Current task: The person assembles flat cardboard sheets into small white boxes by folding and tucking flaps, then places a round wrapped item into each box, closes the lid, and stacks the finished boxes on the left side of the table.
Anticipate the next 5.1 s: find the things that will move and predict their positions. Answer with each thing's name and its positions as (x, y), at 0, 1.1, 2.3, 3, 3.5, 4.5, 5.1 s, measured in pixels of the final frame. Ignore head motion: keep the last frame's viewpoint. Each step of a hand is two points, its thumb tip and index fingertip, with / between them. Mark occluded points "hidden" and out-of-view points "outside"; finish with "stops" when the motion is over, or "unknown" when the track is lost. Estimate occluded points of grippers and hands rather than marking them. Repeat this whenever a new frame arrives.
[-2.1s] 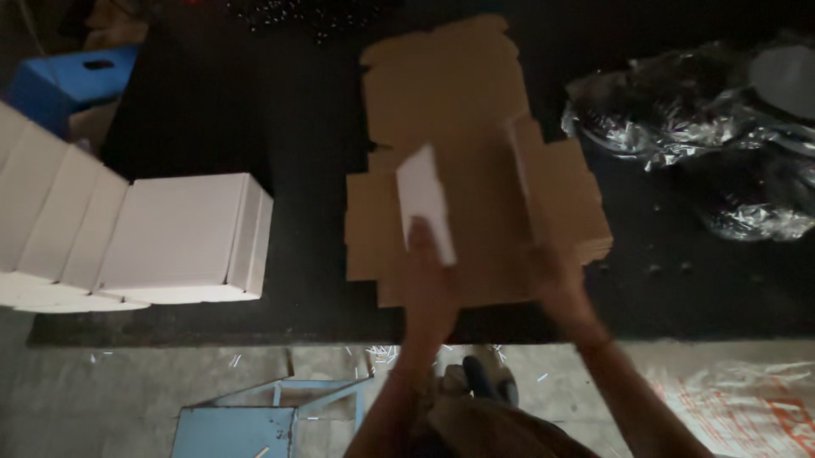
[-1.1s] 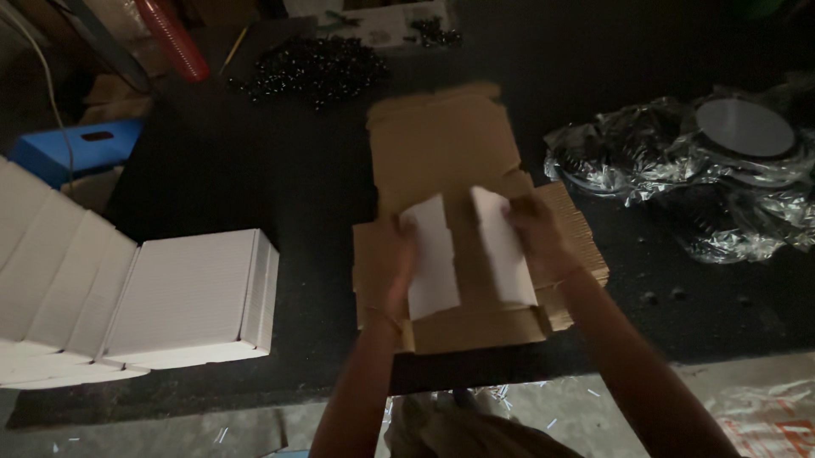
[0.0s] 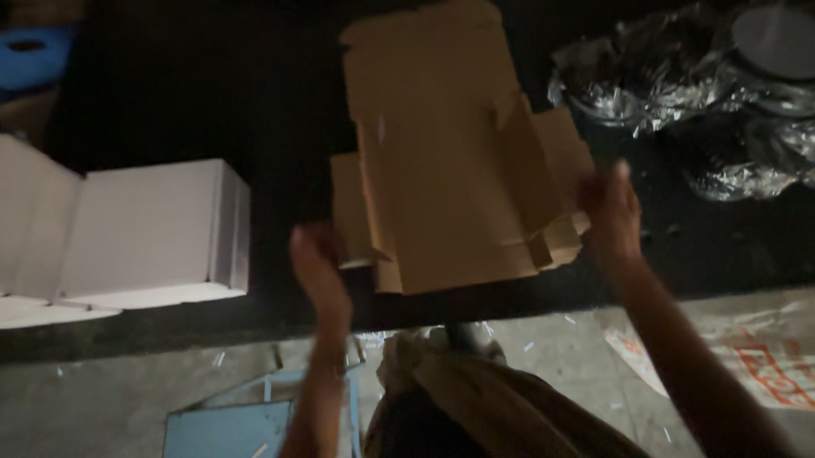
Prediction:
white folding cardboard box: (448, 191) (457, 175) (463, 177) (473, 179) (472, 169) (466, 166) (459, 169)
left hand: (297, 224)/(330, 236) (339, 157)/(352, 150) (380, 140)/(359, 124) (427, 179)/(375, 171) (398, 192)/(384, 179) (558, 210)/(526, 123) (540, 190)/(515, 131)
right hand: (623, 170)/(584, 185) (503, 236)/(491, 232) (493, 240)/(484, 237) (500, 250)/(484, 238) (500, 245)/(485, 235) (587, 148)/(562, 156) (535, 166)/(524, 158)

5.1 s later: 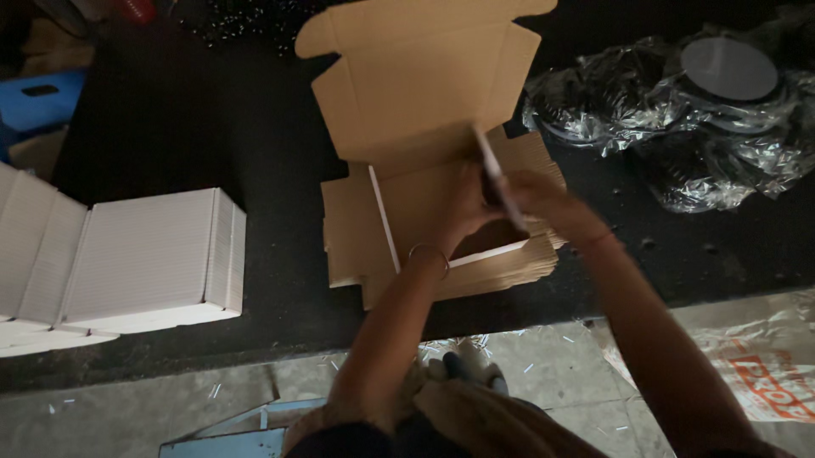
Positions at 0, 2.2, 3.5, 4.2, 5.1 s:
white folding cardboard box: (439, 197) (456, 199) (449, 195) (452, 208) (443, 141)
round plastic-wrapped item: (728, 71) (634, 119) (443, 218) hidden hidden
left hand: (513, 214)/(489, 163) (351, 223)/(337, 198) (387, 160)/(368, 120) (423, 282)/(405, 231) (362, 91)/(353, 97)
right hand: (504, 191)/(496, 186) (681, 49)/(680, 38) (530, 145)/(519, 115) (518, 265)/(510, 209) (539, 86)/(541, 86)

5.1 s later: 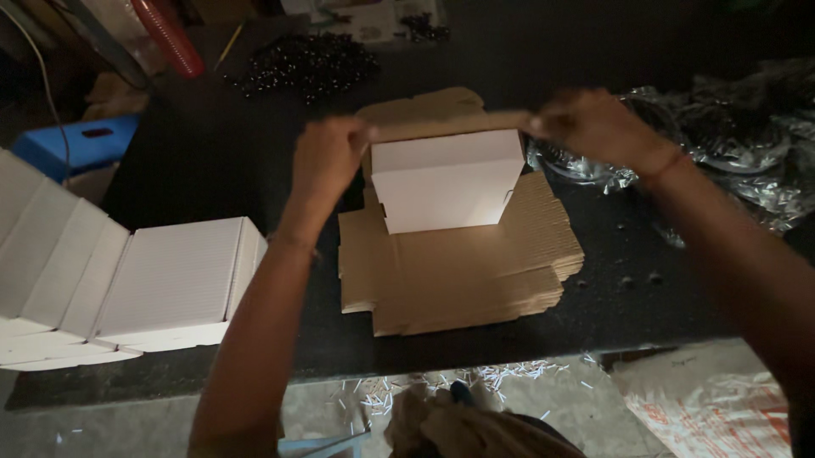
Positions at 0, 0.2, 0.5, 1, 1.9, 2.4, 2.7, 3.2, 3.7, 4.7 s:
white folding cardboard box: (448, 176) (446, 177) (448, 174) (455, 171) (447, 163) (468, 213) (352, 218) (180, 248) (162, 259) (140, 270)
white folding cardboard box: (456, 254) (456, 254) (456, 254) (456, 254) (456, 254) (456, 254) (456, 254) (456, 254) (456, 254) (465, 236)
left hand: (377, 132)/(369, 137) (377, 112)/(371, 137) (379, 113)/(372, 131) (385, 116)/(378, 136) (381, 174)/(387, 155) (407, 228)/(413, 190) (222, 312)/(170, 282) (275, 282)/(190, 281) (248, 284)/(172, 289) (346, 294)/(336, 279)
right hand: (535, 129)/(538, 129) (532, 114)/(530, 118) (528, 112)/(524, 119) (540, 124)/(535, 117) (521, 158)/(522, 156) (528, 188)/(511, 197) (413, 183)/(403, 182) (248, 199)/(261, 190) (227, 211)/(229, 201) (613, 248)/(590, 246)

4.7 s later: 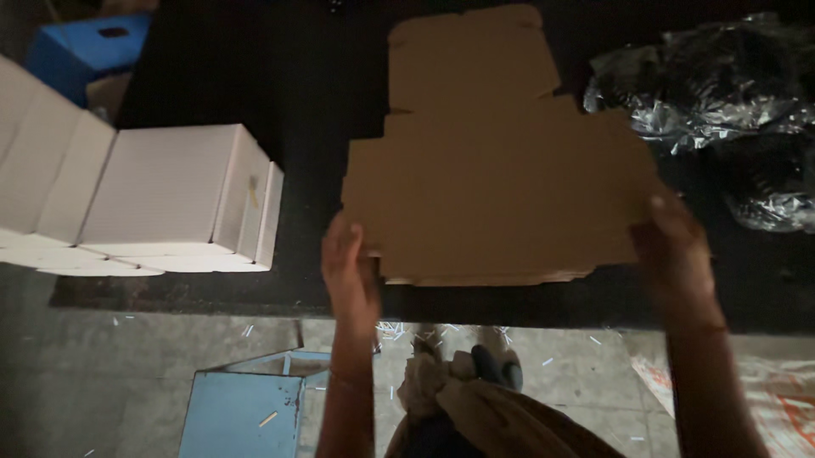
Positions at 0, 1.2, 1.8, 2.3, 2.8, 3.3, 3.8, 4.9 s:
white folding cardboard box: (490, 184) (469, 186) (468, 187) (469, 187) (464, 182) (466, 185) (470, 178) (475, 185)
left hand: (362, 234)/(354, 217) (388, 164)/(401, 157) (418, 158)/(418, 134) (406, 131)/(417, 132) (371, 284)/(377, 269) (405, 276)/(413, 235) (357, 169)/(347, 154) (387, 141)/(388, 133)
right hand: (652, 214)/(626, 208) (559, 140)/(555, 145) (500, 159)/(513, 129) (515, 116)/(513, 120) (580, 268)/(564, 266) (487, 296)/(478, 271) (505, 255)/(499, 249) (496, 253)/(490, 246)

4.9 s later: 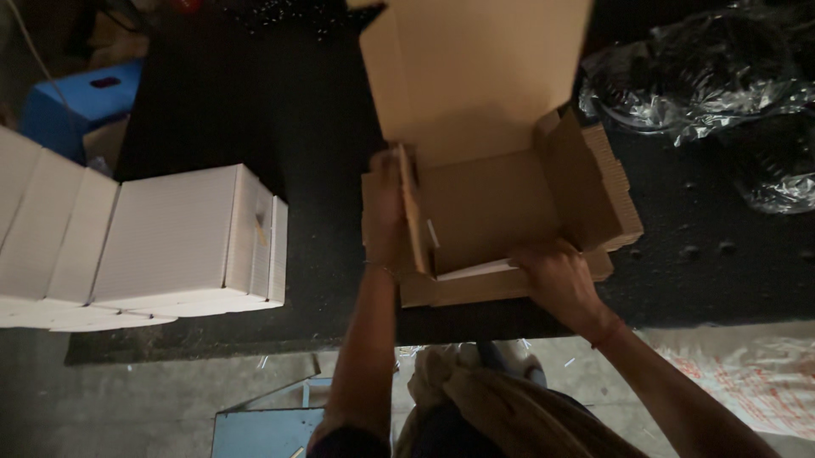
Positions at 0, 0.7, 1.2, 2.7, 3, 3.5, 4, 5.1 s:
white folding cardboard box: (490, 197) (494, 199) (483, 202) (513, 239) (515, 243) (514, 243) (515, 237) (499, 227)
left hand: (396, 162)/(395, 153) (450, 173)/(420, 159) (397, 163)/(403, 166) (438, 223)/(431, 203) (450, 226)/(435, 204) (455, 227)/(420, 194) (450, 216)/(416, 193) (429, 244)/(401, 220)
right hand: (522, 266)/(513, 259) (517, 270)/(505, 259) (521, 271)/(504, 263) (453, 280)/(458, 237) (474, 293)/(468, 255) (503, 351)/(488, 314) (480, 340)/(482, 317) (479, 325)/(496, 314)

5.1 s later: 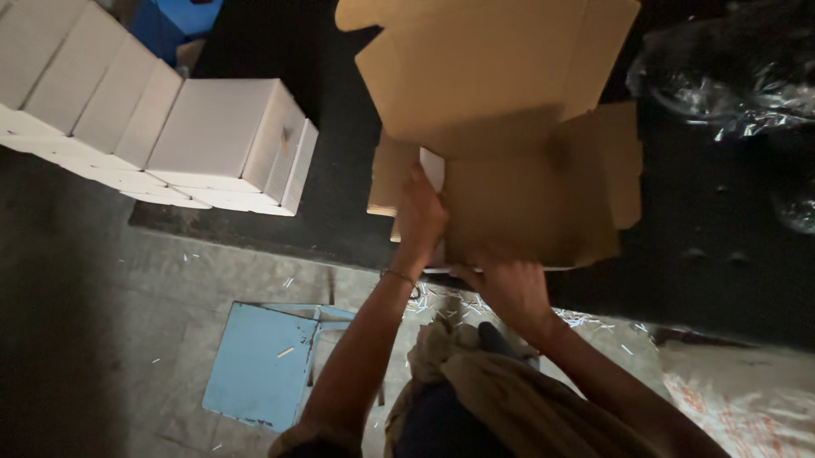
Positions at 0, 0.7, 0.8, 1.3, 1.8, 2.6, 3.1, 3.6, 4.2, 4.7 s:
white folding cardboard box: (507, 191) (500, 170) (503, 150) (507, 149) (501, 157) (504, 164) (500, 165) (500, 157) (507, 156) (489, 149)
round plastic-wrapped item: (764, 70) (764, 70) (764, 70) (764, 70) (764, 70) (764, 70) (764, 70) (764, 70) (740, 54) (473, 152)
left hand: (437, 194)/(416, 165) (427, 180)/(419, 155) (433, 165)/(425, 141) (587, 210)/(572, 103) (592, 211)/(589, 115) (549, 128)/(577, 105) (578, 129)/(595, 130) (536, 156)/(566, 116) (453, 197)/(418, 142) (415, 173)/(402, 144)
right hand: (453, 270)/(474, 265) (464, 239)/(476, 236) (473, 226)/(479, 221) (650, 146)/(631, 140) (614, 153)/(606, 151) (569, 177)/(592, 159) (582, 183)/(590, 153) (719, 127)/(757, 92) (753, 134)/(781, 94) (495, 207)/(491, 161)

